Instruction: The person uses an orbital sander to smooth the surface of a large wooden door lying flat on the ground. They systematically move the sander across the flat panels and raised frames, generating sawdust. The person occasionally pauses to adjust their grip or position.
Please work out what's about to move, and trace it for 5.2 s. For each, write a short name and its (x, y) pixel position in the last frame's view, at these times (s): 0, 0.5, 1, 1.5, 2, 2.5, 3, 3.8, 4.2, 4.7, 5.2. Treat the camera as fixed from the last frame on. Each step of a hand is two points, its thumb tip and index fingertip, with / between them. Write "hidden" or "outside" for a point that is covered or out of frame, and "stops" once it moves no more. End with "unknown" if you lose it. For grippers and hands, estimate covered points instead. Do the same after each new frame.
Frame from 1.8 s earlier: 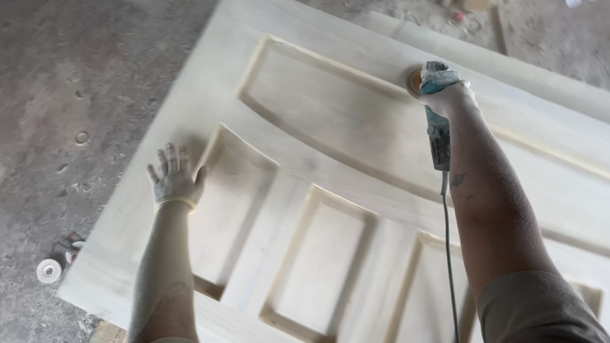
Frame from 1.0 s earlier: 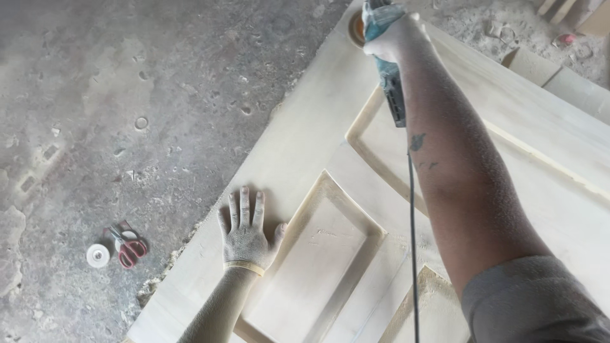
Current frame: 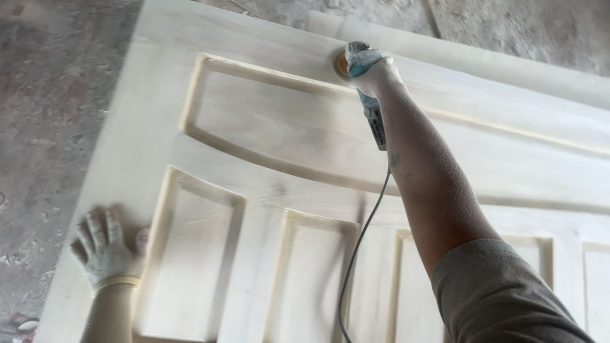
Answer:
teal corded disc sander: (365, 84) (486, 107) outside outside outside outside (534, 95) (269, 59) (185, 58) (198, 65) (386, 90)
left hand: (142, 230)/(105, 209) (307, 175)/(274, 159) (513, 216)/(502, 185) (606, 250)/(601, 216) (605, 250)/(595, 217) (537, 222)/(529, 197) (311, 180)/(290, 154) (124, 258)/(84, 233) (143, 262)/(108, 238) (145, 265)/(113, 243) (124, 275)/(85, 245)
right hand: (351, 86)/(385, 68) (475, 104)/(510, 97) outside outside outside outside (518, 94)/(543, 77) (249, 64)/(282, 36) (166, 62)/(176, 23) (179, 70)/(189, 38) (370, 96)/(387, 68)

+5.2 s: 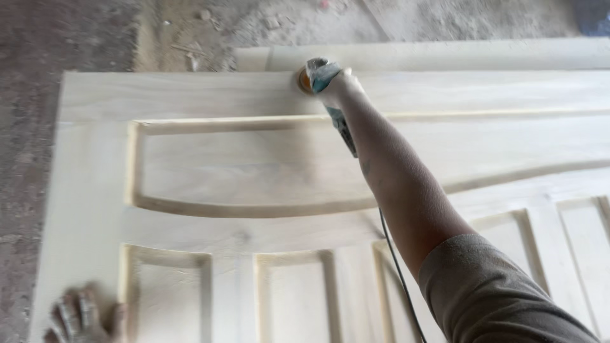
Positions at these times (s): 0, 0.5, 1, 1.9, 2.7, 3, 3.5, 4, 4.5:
teal corded disc sander: (330, 95) (452, 95) (571, 98) (574, 103) outside outside outside (559, 111) (400, 122)
left hand: (122, 317)/(78, 295) (295, 227)/(264, 206) (492, 173)/(468, 149) (481, 167)/(463, 145) (447, 170)/(438, 147) (449, 163)/(440, 140) (451, 157)/(440, 135) (483, 180)/(469, 169) (272, 216)/(255, 199)
right hand: (316, 103)/(326, 77) (448, 99)/(460, 74) (568, 95)/(579, 70) (578, 94)/(590, 79) outside outside outside (544, 110)/(567, 95) (389, 110)/(389, 98)

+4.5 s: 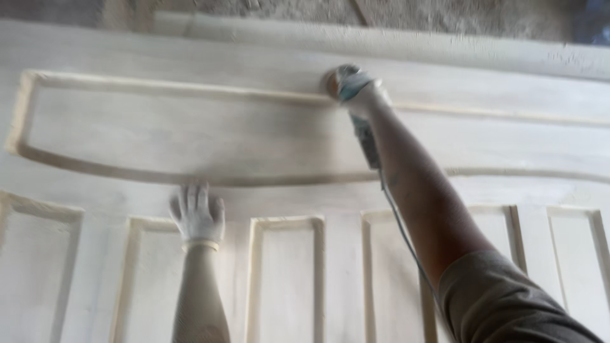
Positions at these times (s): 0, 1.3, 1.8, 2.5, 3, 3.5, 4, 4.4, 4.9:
teal corded disc sander: (356, 105) (505, 75) outside outside outside outside outside outside outside
left hand: (221, 196)/(205, 178) (362, 139)/(350, 143) (457, 146)/(440, 150) (433, 151)/(415, 153) (393, 225)/(384, 194) (355, 331)/(356, 301) outside/(338, 325) outside/(331, 327) outside
right hand: (344, 91)/(347, 79) (498, 62)/(529, 54) outside outside outside outside outside outside outside

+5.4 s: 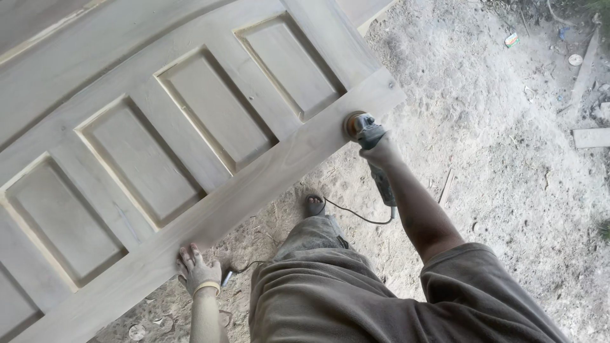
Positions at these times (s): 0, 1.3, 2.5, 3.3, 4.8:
teal corded disc sander: (373, 148) (329, 193) (224, 261) outside outside
left hand: (216, 260)/(192, 244) (181, 284)/(156, 270) outside outside outside
right hand: (361, 152)/(386, 134) (318, 202)/(345, 181) (205, 276)/(229, 239) outside outside

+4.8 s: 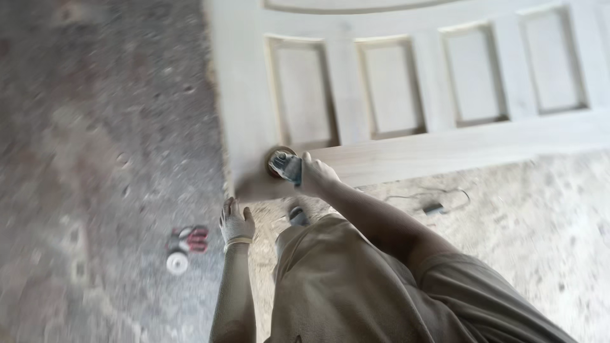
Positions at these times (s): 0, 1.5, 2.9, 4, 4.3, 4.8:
teal corded disc sander: (294, 170) (490, 188) (306, 176) (299, 124) (313, 159) (294, 157)
left hand: (246, 212)/(238, 201) (276, 212)/(274, 219) (259, 166)/(241, 159) (263, 170)/(244, 160) stops
right hand: (299, 189)/(307, 163) (474, 185)/(484, 173) (312, 190)/(317, 169) (303, 139)/(310, 120) (318, 172)/(325, 153) (301, 172)/(305, 149)

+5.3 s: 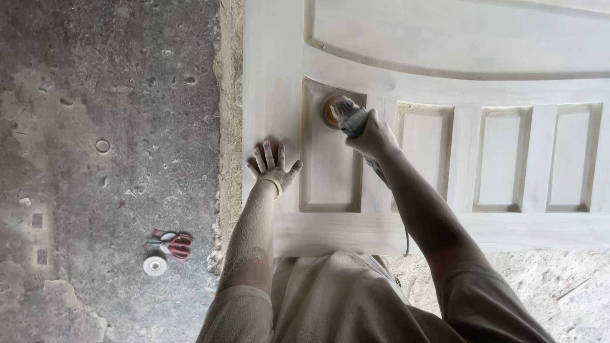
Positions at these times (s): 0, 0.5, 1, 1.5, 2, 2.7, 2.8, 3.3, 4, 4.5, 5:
teal corded disc sander: (354, 123) (362, 193) (375, 205) (372, 138) (391, 112) (385, 178) (385, 162) (395, 88) (386, 214) (458, 204) (458, 169)
left hand: (302, 162)/(281, 142) (305, 166)/(276, 139) (305, 176)/(270, 138) (305, 173)/(271, 134) (307, 172)/(275, 135) (326, 171)/(292, 143) (327, 177)/(294, 143) (327, 173)/(297, 138) (325, 161)/(300, 143) (348, 166)/(308, 148) (358, 172)/(316, 145)
right hand: (350, 141)/(368, 117) (361, 211)/(375, 190) (378, 226)/(384, 204) (375, 158)/(385, 133) (387, 130)/(402, 107) (393, 196)/(400, 175) (390, 177)/(399, 153) (391, 110)/(411, 83) (393, 233)/(399, 209) (460, 225)/(469, 203) (461, 188)/(471, 169)

